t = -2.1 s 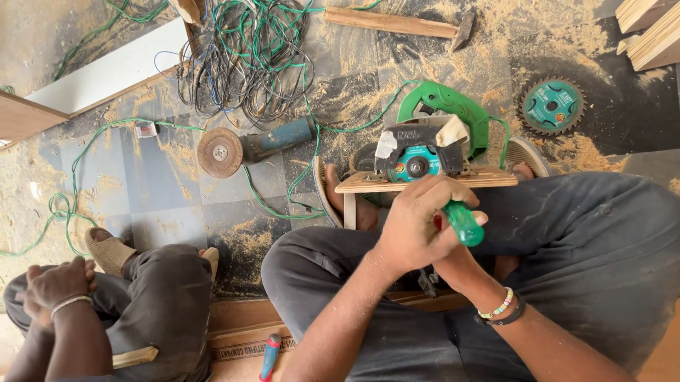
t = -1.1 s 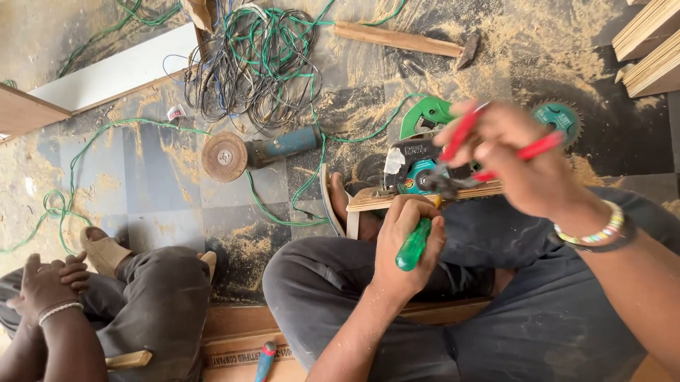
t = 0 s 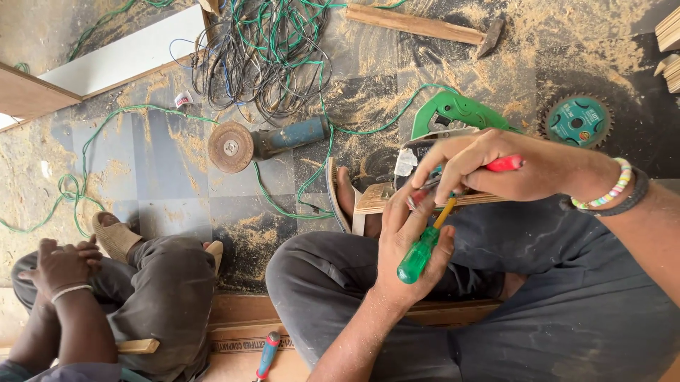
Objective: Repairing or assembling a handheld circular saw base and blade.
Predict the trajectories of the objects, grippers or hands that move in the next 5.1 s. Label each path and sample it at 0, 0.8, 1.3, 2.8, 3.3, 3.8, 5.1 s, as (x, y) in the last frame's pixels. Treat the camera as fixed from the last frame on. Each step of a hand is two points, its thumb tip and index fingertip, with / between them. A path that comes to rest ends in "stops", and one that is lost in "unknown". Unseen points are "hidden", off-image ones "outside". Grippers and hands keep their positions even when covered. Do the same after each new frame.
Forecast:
green-handled screwdriver: (425, 246) (421, 231) (434, 243) stops
red-handled pincers: (462, 178) (458, 165) (462, 156) (474, 160) (447, 204) (473, 192) (472, 201)
left hand: (450, 229)/(434, 192) (451, 264)/(446, 195) (333, 233)/(429, 193) (450, 191)/(487, 136) (451, 216)/(475, 180) (455, 207)/(484, 181) (548, 241)/(452, 205)
right hand: (462, 184)/(434, 199) (467, 163)/(449, 169) (472, 152)/(453, 159) (539, 172)/(458, 119) (569, 214)/(403, 191) (597, 236)/(422, 173) (531, 202)/(437, 151)

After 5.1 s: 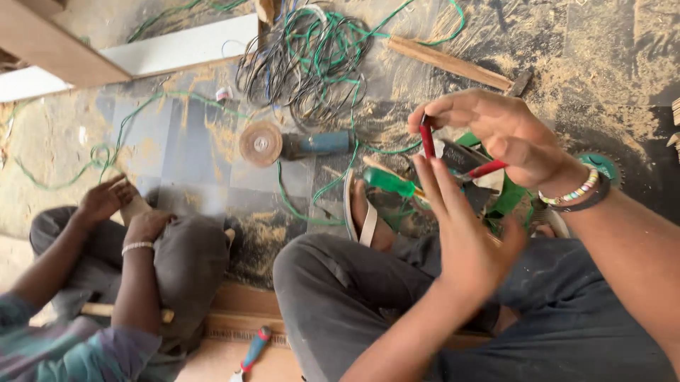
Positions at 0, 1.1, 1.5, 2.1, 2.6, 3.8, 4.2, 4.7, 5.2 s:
red-handled pincers: (452, 161) (456, 155) (462, 165) (484, 159) (485, 160) (512, 179) (504, 158) (518, 158) (389, 255)
green circular saw with plywood base: (473, 178) (473, 178) (473, 178) (473, 178) (473, 178) (473, 178) (473, 178) (473, 178) (487, 165)
left hand: (515, 215)/(437, 167) (498, 155)/(429, 138) (396, 178)/(401, 159) (396, 173)/(398, 162) (390, 172)/(400, 161) (405, 168)/(402, 158) (407, 167)/(399, 159) (400, 172)/(391, 167) (401, 166)/(395, 159)
right hand: (491, 150)/(429, 112) (481, 151)/(424, 122) (494, 150)/(431, 125) (515, 157)/(463, 115) (499, 178)/(455, 117) (546, 194)/(540, 121) (546, 172)/(522, 96) (560, 113)/(544, 102) (469, 180)/(468, 175)

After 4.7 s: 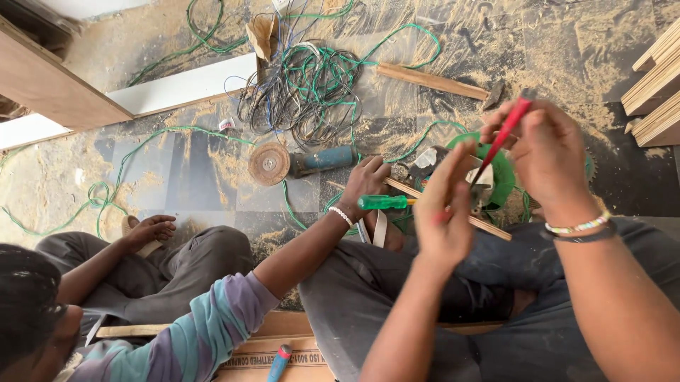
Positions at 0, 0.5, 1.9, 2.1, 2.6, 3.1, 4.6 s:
green-handled screwdriver: (395, 202) (395, 202) (395, 202) (395, 202) (372, 192) (396, 190) (398, 193)
red-handled pincers: (483, 164) (384, 268) (436, 155) (439, 151) (425, 156) (424, 145) hidden
green circular saw with plywood base: (462, 180) (459, 174) (449, 160) stops
left hand: (386, 191)/(378, 187) (387, 185)/(381, 179) (439, 120)/(432, 125) (436, 127)/(429, 127) (441, 173)/(420, 170) (388, 199)/(386, 201) (402, 224)/(398, 192)
right hand: (504, 122)/(491, 115) (447, 189)/(445, 185) (494, 177)/(453, 186) (463, 171)/(440, 168) (427, 187)/(406, 110) (415, 160)/(429, 99) unknown

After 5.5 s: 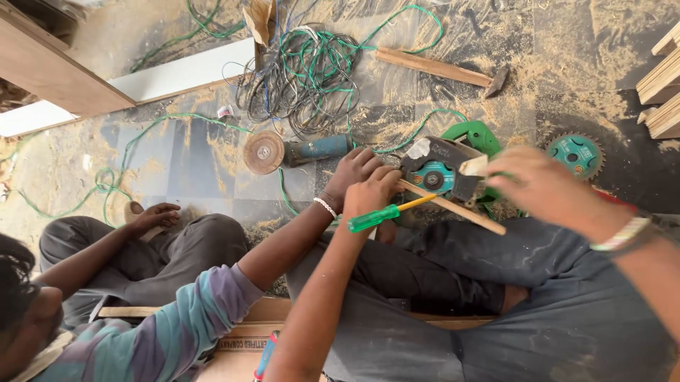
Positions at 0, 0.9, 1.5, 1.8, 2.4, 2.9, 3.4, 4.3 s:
green circular saw with plywood base: (450, 167) (452, 141) (455, 145) (454, 141) (449, 139) stops
left hand: (398, 185)/(397, 172) (421, 184)/(410, 170) (417, 182)/(405, 168) (413, 183)/(401, 170) (412, 180)/(400, 166) stops
right hand: (493, 180)/(487, 171) (451, 172)/(442, 166) (448, 171)/(442, 167) (435, 171)/(437, 164) (441, 169)/(438, 159) (439, 165)/(434, 156) (442, 163)/(438, 159) (440, 160)/(437, 152)

